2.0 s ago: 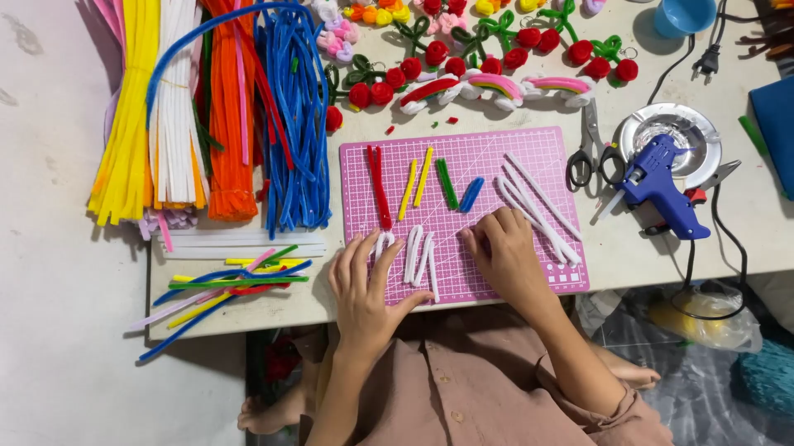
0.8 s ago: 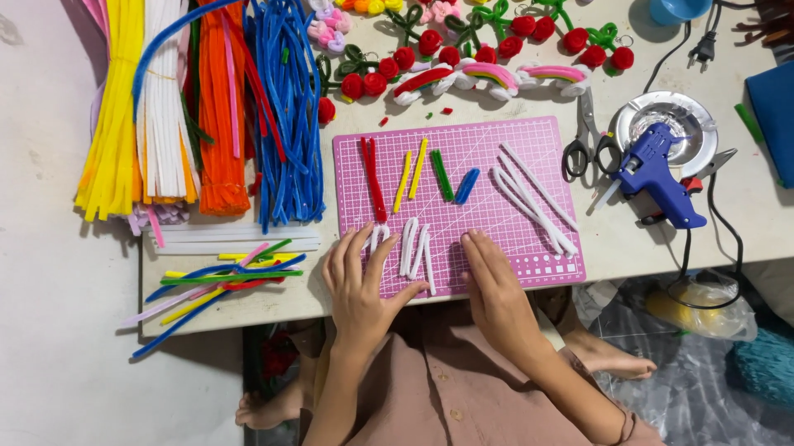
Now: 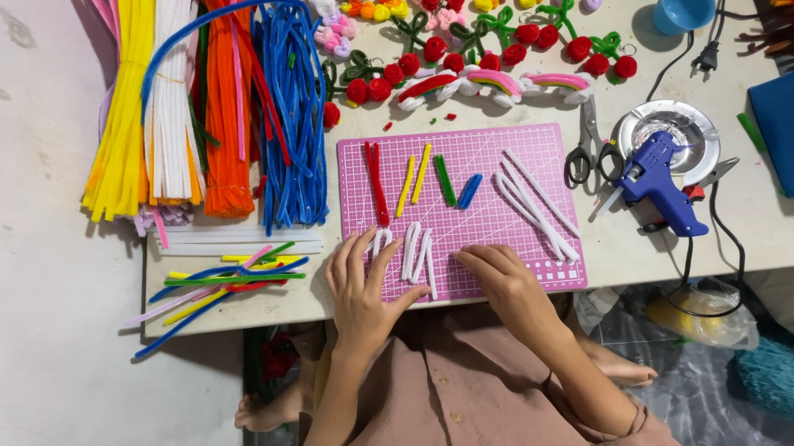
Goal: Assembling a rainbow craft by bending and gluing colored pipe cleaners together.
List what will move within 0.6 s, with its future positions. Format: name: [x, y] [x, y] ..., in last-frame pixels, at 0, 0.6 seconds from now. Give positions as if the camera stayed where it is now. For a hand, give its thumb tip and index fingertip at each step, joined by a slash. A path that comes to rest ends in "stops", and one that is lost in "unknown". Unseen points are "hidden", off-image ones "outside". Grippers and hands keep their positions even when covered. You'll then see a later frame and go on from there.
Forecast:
right hand: [474, 266]/[459, 261] [536, 289]/[524, 275]

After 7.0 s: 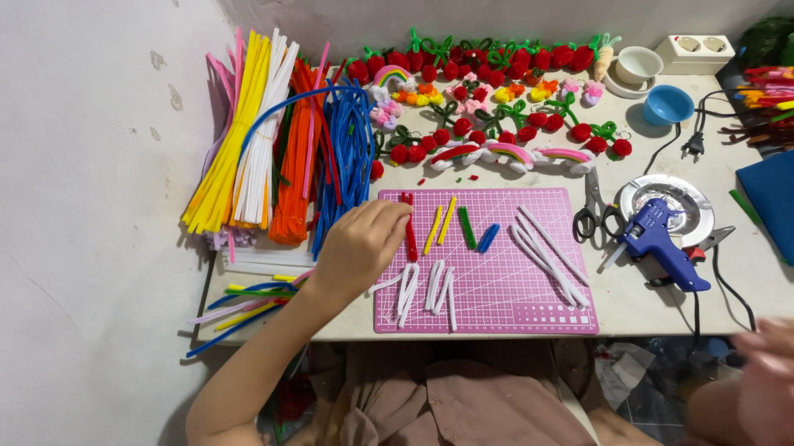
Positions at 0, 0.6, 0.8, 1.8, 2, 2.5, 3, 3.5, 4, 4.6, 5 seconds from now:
red pipe cleaner: [411, 230] [407, 220] [409, 210] [500, 270] [495, 266] [494, 258] [492, 255] [492, 262] [483, 259] [502, 258] [488, 247]
left hand: [405, 222]/[410, 209] [400, 228]/[398, 230] [405, 216]/[399, 215] [486, 283]/[477, 279] [485, 282]/[466, 284] [479, 281]/[460, 301] [481, 271]/[452, 271] [485, 270]/[467, 264] [466, 263]/[458, 261] [490, 278]/[472, 296] [473, 265]/[463, 279]
right hand: outside/[755, 359] [629, 298]/[627, 286] [591, 282]/[591, 268] [512, 281]/[528, 305] [515, 279]/[528, 297] [517, 277]/[530, 308] [515, 277]/[530, 297] [509, 291]/[525, 295] [501, 289]/[516, 311] [519, 272]/[536, 308] [518, 274]/[516, 278]

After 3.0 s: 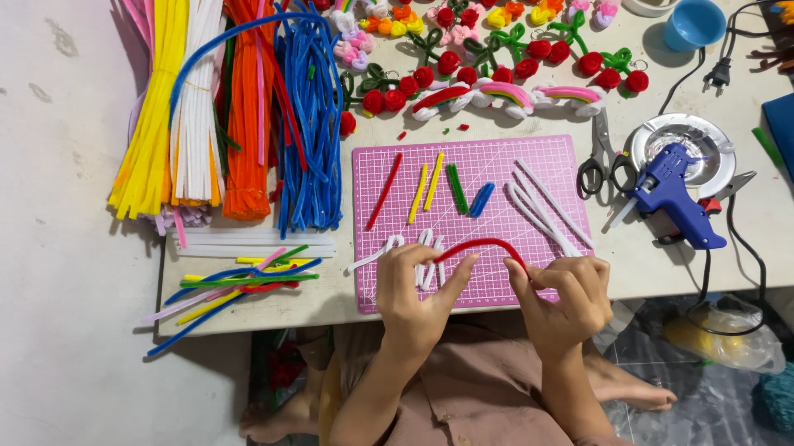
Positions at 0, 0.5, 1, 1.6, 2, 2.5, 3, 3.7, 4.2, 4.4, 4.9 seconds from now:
red pipe cleaner: [486, 242] [489, 250] [476, 249] [500, 241] [483, 225] [514, 214] [509, 243] [499, 243] stops
yellow pipe cleaner: [417, 193] [417, 193] [417, 193] [417, 193] [417, 193] [417, 193] [418, 194] [477, 247] [478, 239] [482, 234] [476, 230]
left hand: [472, 255]/[438, 257] [476, 252]/[455, 248] [454, 246]/[444, 246] [482, 259]/[462, 281] [462, 242]/[450, 259] [477, 256]/[448, 230] [418, 216]/[411, 203] [471, 244]/[470, 244] [474, 242]/[458, 254] [473, 241]/[461, 254] [476, 242]/[454, 251]
right hand: [511, 255]/[528, 276] [504, 272]/[523, 276] [495, 270]/[512, 295] [516, 248]/[534, 288] [514, 248]/[511, 253] [543, 240]/[542, 242] [538, 249]/[540, 240] [485, 249]/[483, 242] [494, 234]/[499, 240] [507, 227]/[505, 231] [495, 233]/[504, 251]

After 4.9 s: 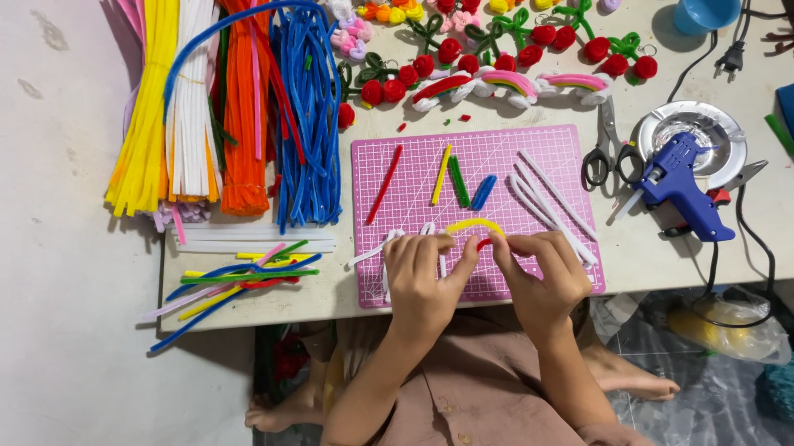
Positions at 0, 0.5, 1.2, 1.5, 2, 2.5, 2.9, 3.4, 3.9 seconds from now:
yellow pipe cleaner: [476, 223] [471, 245] [472, 241] [471, 238] [486, 228] [495, 227] [508, 233] [504, 231] [483, 230]
left hand: [476, 236]/[453, 245] [470, 238]/[455, 248] [470, 238]/[466, 241] [454, 235]/[450, 232] [460, 239]/[439, 255] [495, 233]/[494, 227] [505, 239]/[509, 236] [504, 239]/[506, 242] [489, 247]/[492, 243]
right hand: [495, 226]/[505, 245] [485, 247]/[497, 260] [483, 249]/[497, 269] [487, 252]/[502, 282] [506, 241]/[521, 275] [504, 248]/[521, 279] [513, 251]/[529, 283] [498, 263]/[515, 275] [659, 219]/[698, 172]

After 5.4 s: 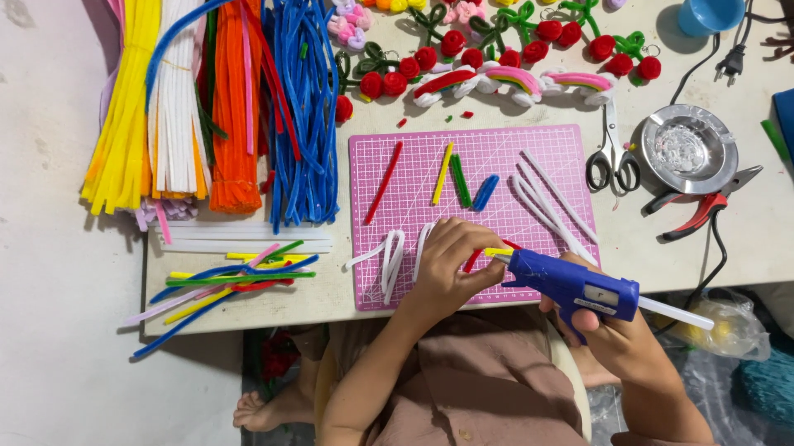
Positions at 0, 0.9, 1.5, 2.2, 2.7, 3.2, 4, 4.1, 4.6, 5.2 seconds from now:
red pipe cleaner: [479, 251] [479, 251] [479, 251] [479, 251] [479, 251] [479, 251] [479, 251] [479, 251] [479, 251] [507, 246]
yellow pipe cleaner: [496, 253] [494, 252] [487, 247] [470, 235] [465, 232] stops
blue hot glue gun: [574, 285] [580, 283] [583, 279] [578, 273] [574, 270] [571, 265] [564, 250] [573, 244] [711, 160] [704, 163]
left hand: [505, 261]/[500, 248] [503, 264]/[497, 248] [498, 257]/[493, 244] [482, 247]/[479, 245] [474, 243]/[473, 233] [468, 236]/[467, 229] [467, 237]/[469, 229] [463, 236]/[467, 229] [475, 239]/[472, 229] [479, 245]/[472, 236]
right hand: [588, 318]/[545, 304] [589, 314]/[551, 265] [590, 307]/[554, 297] [579, 300]/[549, 295] [575, 296]/[548, 294] [571, 290]/[546, 300] [550, 265]/[552, 305] [561, 253]/[564, 275] [692, 183]/[734, 164] [501, 253]/[497, 247]

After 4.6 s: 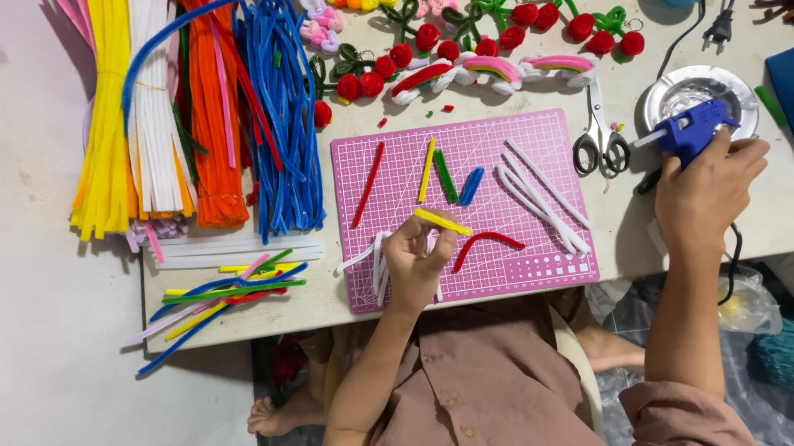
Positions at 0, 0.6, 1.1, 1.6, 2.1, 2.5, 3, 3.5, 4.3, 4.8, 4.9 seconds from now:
red pipe cleaner: [485, 235] [486, 239] [508, 195] [493, 209] [479, 217] [475, 220] [474, 219] [470, 217] stops
yellow pipe cleaner: [443, 223] [443, 224] [446, 220] [459, 221] stops
left hand: [454, 235]/[451, 225] [460, 239]/[453, 231] [462, 235]/[456, 229] [479, 237]/[471, 232] [479, 238]/[470, 233] [476, 237]/[467, 232] [477, 236]/[469, 233] [478, 234]/[468, 230] [478, 232]/[470, 229] [478, 229]/[471, 220] [475, 229]/[466, 215]
right hand: [679, 158]/[721, 135] [485, 245]/[481, 239] [516, 210]/[514, 196] [501, 216]/[498, 210] [487, 222]/[484, 214] [482, 226]/[479, 218] [479, 227]/[479, 217] [480, 226]/[478, 213] [482, 225]/[476, 217] [479, 229]/[478, 214] [481, 227]/[480, 211]

